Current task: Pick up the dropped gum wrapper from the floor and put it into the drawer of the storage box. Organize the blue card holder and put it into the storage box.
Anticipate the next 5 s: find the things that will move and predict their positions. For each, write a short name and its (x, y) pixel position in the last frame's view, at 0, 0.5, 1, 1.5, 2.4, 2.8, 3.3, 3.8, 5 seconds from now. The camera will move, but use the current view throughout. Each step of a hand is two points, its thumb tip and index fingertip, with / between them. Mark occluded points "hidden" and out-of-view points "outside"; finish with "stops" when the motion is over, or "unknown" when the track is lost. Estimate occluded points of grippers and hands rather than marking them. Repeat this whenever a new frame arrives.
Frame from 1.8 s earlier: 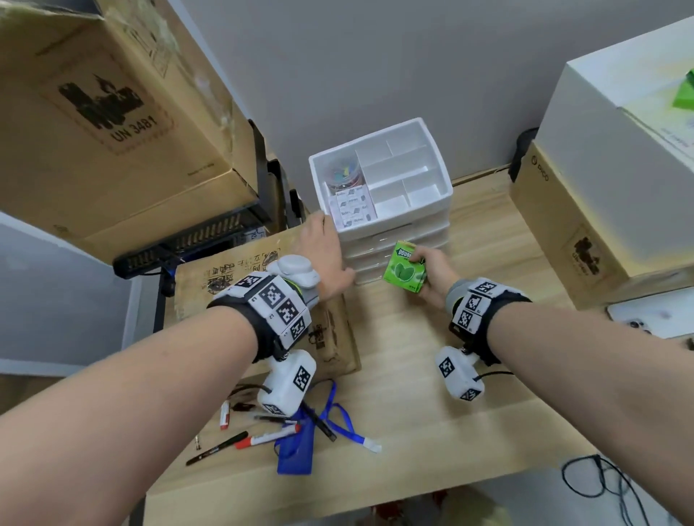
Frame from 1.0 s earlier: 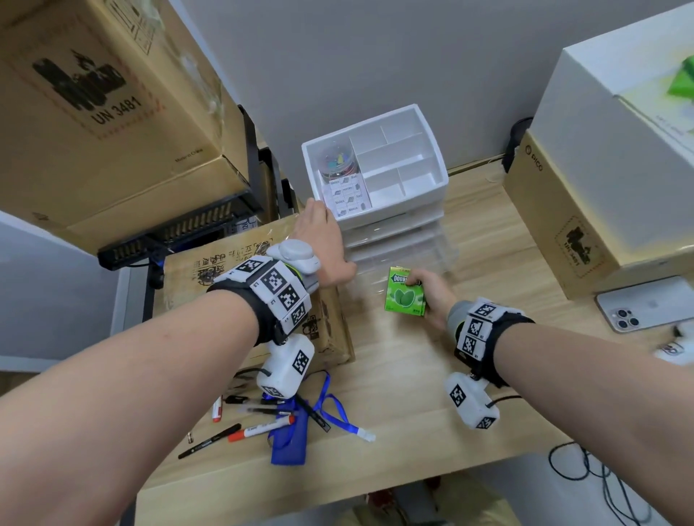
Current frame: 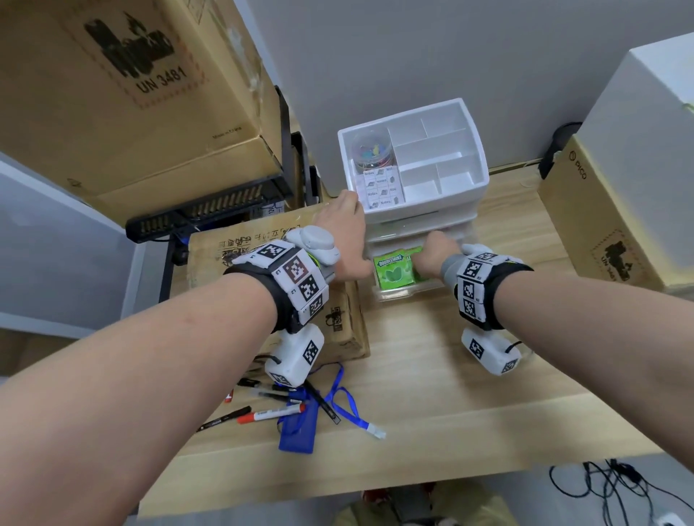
green gum pack: (396, 270) (393, 253) (393, 253) (393, 253) hidden hidden hidden hidden hidden
blue card holder with lanyard: (299, 426) (299, 426) (299, 426) (299, 426) (299, 426) (299, 426) (299, 426) (309, 418) (317, 404)
thin black pen: (323, 403) (323, 403) (323, 403) (323, 403) (323, 403) (323, 403) (323, 403) (312, 391) hidden
clear plastic drawer: (421, 277) (423, 274) (423, 257) (423, 255) (424, 239) stops
left hand: (371, 262)/(356, 222) (369, 265)/(356, 223) (369, 257)/(356, 230) (370, 255)/(364, 222) (372, 253)/(362, 229) (370, 291)/(367, 283) (286, 429)/(272, 440) (313, 449)/(285, 452) (304, 440)/(303, 441)
right hand: (421, 256)/(428, 261) (400, 306)/(414, 307) (396, 286)/(408, 285) (395, 288)/(403, 278) (399, 272)/(409, 281) (402, 331)/(412, 340) (379, 405)/(390, 414) (329, 423)/(322, 405) (336, 406)/(346, 394)

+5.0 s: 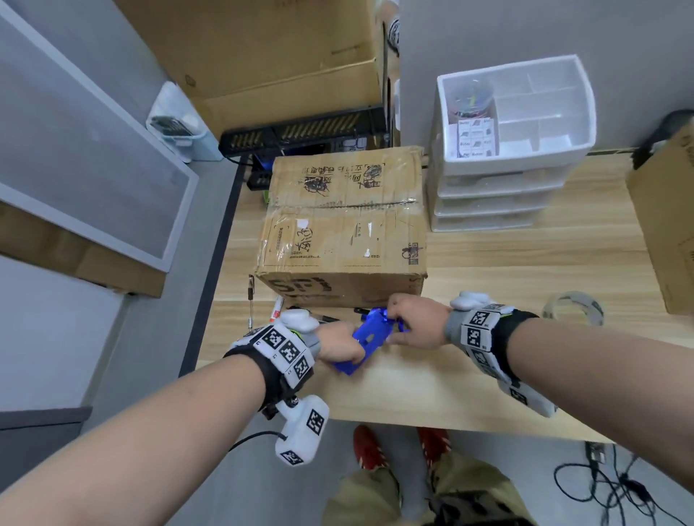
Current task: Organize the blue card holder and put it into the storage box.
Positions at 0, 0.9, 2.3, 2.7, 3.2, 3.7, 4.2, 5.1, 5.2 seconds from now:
blue card holder with lanyard: (365, 338) (423, 305) (484, 206) (455, 177) (445, 198) (454, 215) (461, 217) (455, 238) (453, 240)
left hand: (358, 361)/(357, 361) (437, 315)/(443, 308) (505, 188)/(508, 195) (468, 151)/(470, 167) (461, 170)/(451, 182) (482, 194)/(476, 211) (462, 223)/(476, 220) (451, 240)/(470, 233) (451, 241)/(469, 235)
right hand: (389, 340)/(399, 332) (424, 328)/(434, 332) (484, 240)/(479, 259) (468, 235)/(485, 257) (462, 216)/(468, 230) (471, 205)/(474, 212) (477, 215)/(483, 224) (482, 192)/(493, 200) (480, 192)/(490, 206)

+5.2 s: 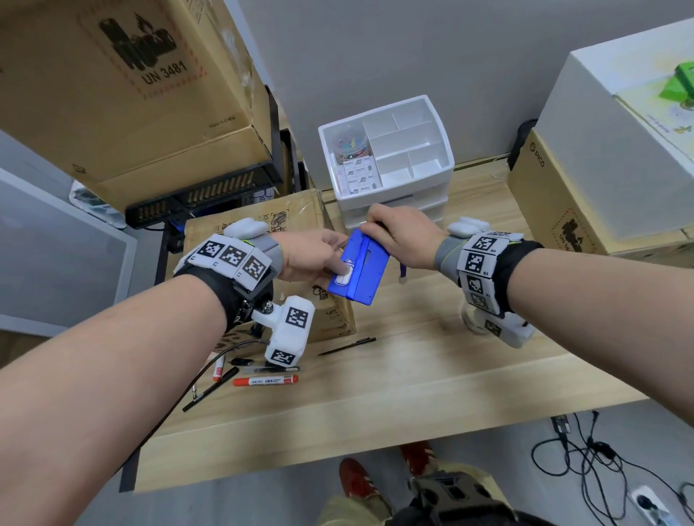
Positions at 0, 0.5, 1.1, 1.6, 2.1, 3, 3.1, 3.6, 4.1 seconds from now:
blue card holder with lanyard: (360, 267) (353, 214) (336, 226) (343, 229) (349, 242) (358, 251) (360, 249) (355, 249) (363, 167)
left hand: (348, 272)/(363, 264) (344, 226)/(355, 209) (329, 243)/(333, 213) (337, 246)/(346, 214) (337, 237)/(322, 205) (329, 232)/(332, 227) (336, 225)/(335, 224) (335, 228)/(335, 231) (331, 149)/(338, 172)
right hand: (363, 225)/(377, 234) (372, 240)/(379, 258) (351, 236)/(354, 241) (355, 218)/(355, 212) (355, 222)/(355, 220) (348, 227)/(350, 227) (350, 227)/(351, 227) (344, 242)/(352, 232) (381, 164)/(374, 165)

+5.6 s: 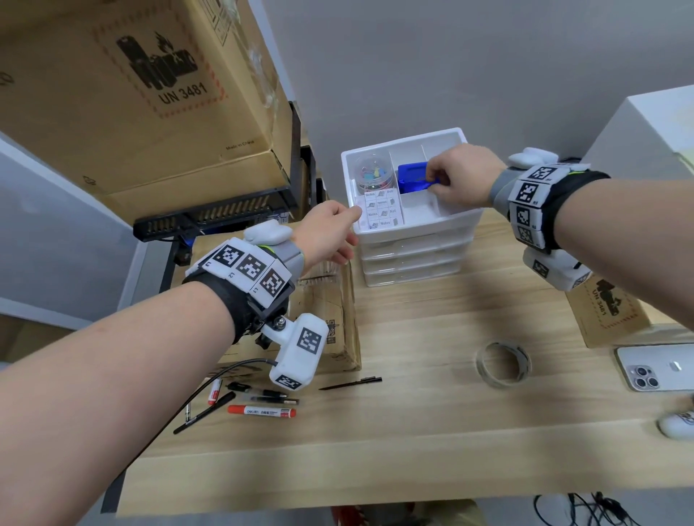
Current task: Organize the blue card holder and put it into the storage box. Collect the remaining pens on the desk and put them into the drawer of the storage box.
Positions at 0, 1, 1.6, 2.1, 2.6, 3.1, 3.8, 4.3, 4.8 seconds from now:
blue card holder with lanyard: (418, 177) (433, 175) stops
thin black pen: (351, 384) (351, 384) (345, 390) (336, 409) (344, 402) (357, 401) (296, 402) (205, 429) (231, 411)
white marker with red cap: (261, 411) (261, 411) (261, 411) (261, 411) (272, 415) (290, 414) (252, 439) (145, 417) (187, 379)
black marker pen: (204, 413) (204, 413) (204, 413) (204, 413) (204, 413) (204, 413) (204, 413) (206, 426) (233, 416)
clear gel pen with black cap: (189, 411) (189, 411) (189, 411) (189, 411) (189, 411) (189, 411) (189, 411) (189, 411) (181, 370)
gel pen with black grip: (268, 398) (268, 398) (268, 398) (268, 398) (280, 405) (301, 401) (268, 421) hidden hidden
left hand: (357, 206)/(353, 219) (386, 356)/(370, 374) (243, 448)/(240, 457) (241, 426)/(260, 397) (254, 412)/(268, 399) (275, 406)/(284, 401) (231, 439)/(248, 425) (165, 417)/(149, 440) (194, 394)/(189, 399)
right hand: (437, 186)/(433, 184) (429, 268)/(425, 270) (367, 392)/(373, 375) (371, 408)/(366, 402) (371, 417)/(372, 406) (370, 414)/(370, 410) (304, 403)/(309, 404) (216, 444)/(223, 423) (245, 425)/(251, 409)

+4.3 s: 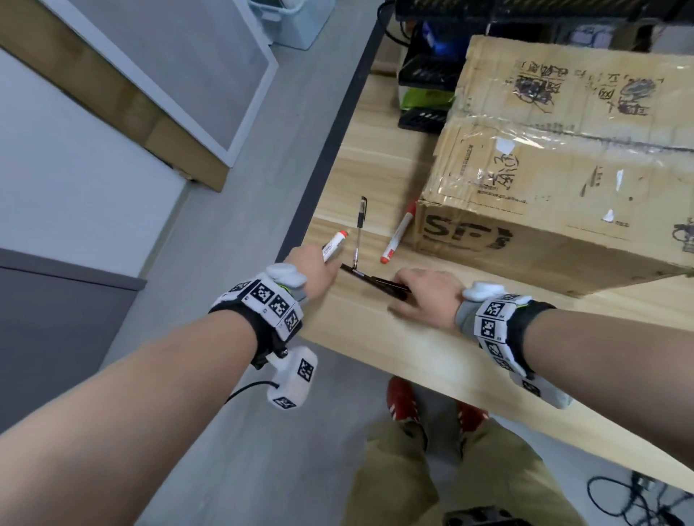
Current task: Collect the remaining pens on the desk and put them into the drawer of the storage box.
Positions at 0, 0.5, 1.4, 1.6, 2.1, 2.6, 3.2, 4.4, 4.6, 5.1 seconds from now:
thin black pen: (390, 284) (416, 274) (466, 299) (486, 316) (663, 375) outside outside outside outside outside
white marker with red cap: (334, 245) (372, 223) (391, 262) (398, 287) (567, 370) outside outside outside outside outside
white marker with red cap: (398, 233) (398, 233) (399, 262) (403, 283) (568, 360) outside outside outside outside outside
black marker pen: (371, 281) (397, 280) (449, 287) (463, 302) (606, 346) outside outside outside hidden hidden
clear gel pen with black cap: (359, 231) (365, 214) (385, 246) (389, 268) (567, 334) outside outside outside outside outside
left hand: (341, 254)/(320, 269) (363, 243)/(357, 246) (401, 292)/(383, 294) (404, 314)/(391, 314) (554, 404)/(543, 395) outside outside outside outside outside
right hand: (392, 304)/(398, 287) (422, 298)/(425, 285) (470, 311)/(468, 302) (481, 320)/(485, 321) (608, 364)/(612, 374) outside outside outside outside outside

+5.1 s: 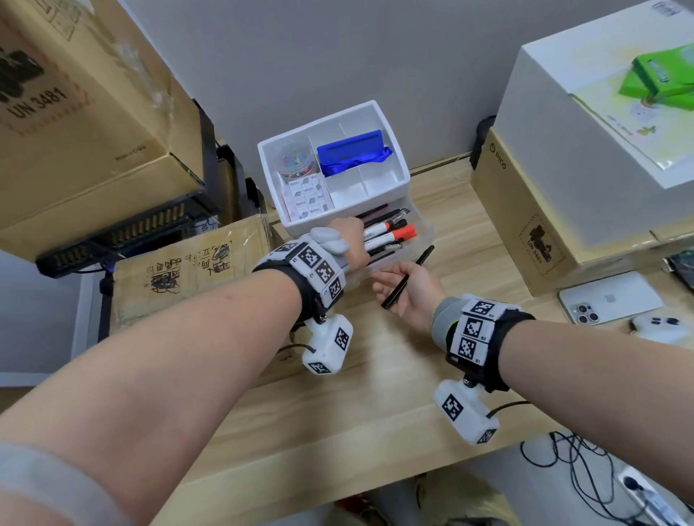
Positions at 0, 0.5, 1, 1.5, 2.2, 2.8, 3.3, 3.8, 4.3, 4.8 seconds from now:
thin black pen: (408, 277) (406, 276) (398, 272) (379, 240) (384, 267) (388, 280) (402, 314) (427, 306) (380, 286) (333, 275)
roll of clear tape: (461, 319) (461, 319) (461, 319) (461, 319) (461, 319) (461, 319) (461, 319) (470, 312) (407, 296) (346, 281)
clear plastic drawer: (390, 240) (384, 242) (378, 238) (365, 215) (360, 224) stops
clear plastic drawer: (355, 264) (355, 264) (355, 264) (355, 264) (362, 258) (364, 266) (369, 285) stops
left hand: (361, 252)/(359, 250) (351, 249)/(340, 240) (326, 230)/(320, 221) (302, 226)/(313, 214) (297, 225)/(312, 218) (299, 224)/(313, 214) (299, 221)/(311, 213) (299, 224)/(311, 213) (297, 227)/(310, 214) (301, 229)/(312, 213)
right hand: (396, 272)/(388, 273) (394, 267)/(380, 269) (385, 266)/(367, 263) (367, 232)/(352, 231) (371, 275)/(363, 260) (377, 285)/(362, 281) (392, 317)/(384, 313) (430, 331)/(440, 327) (394, 306)/(387, 303) (350, 286)/(348, 289)

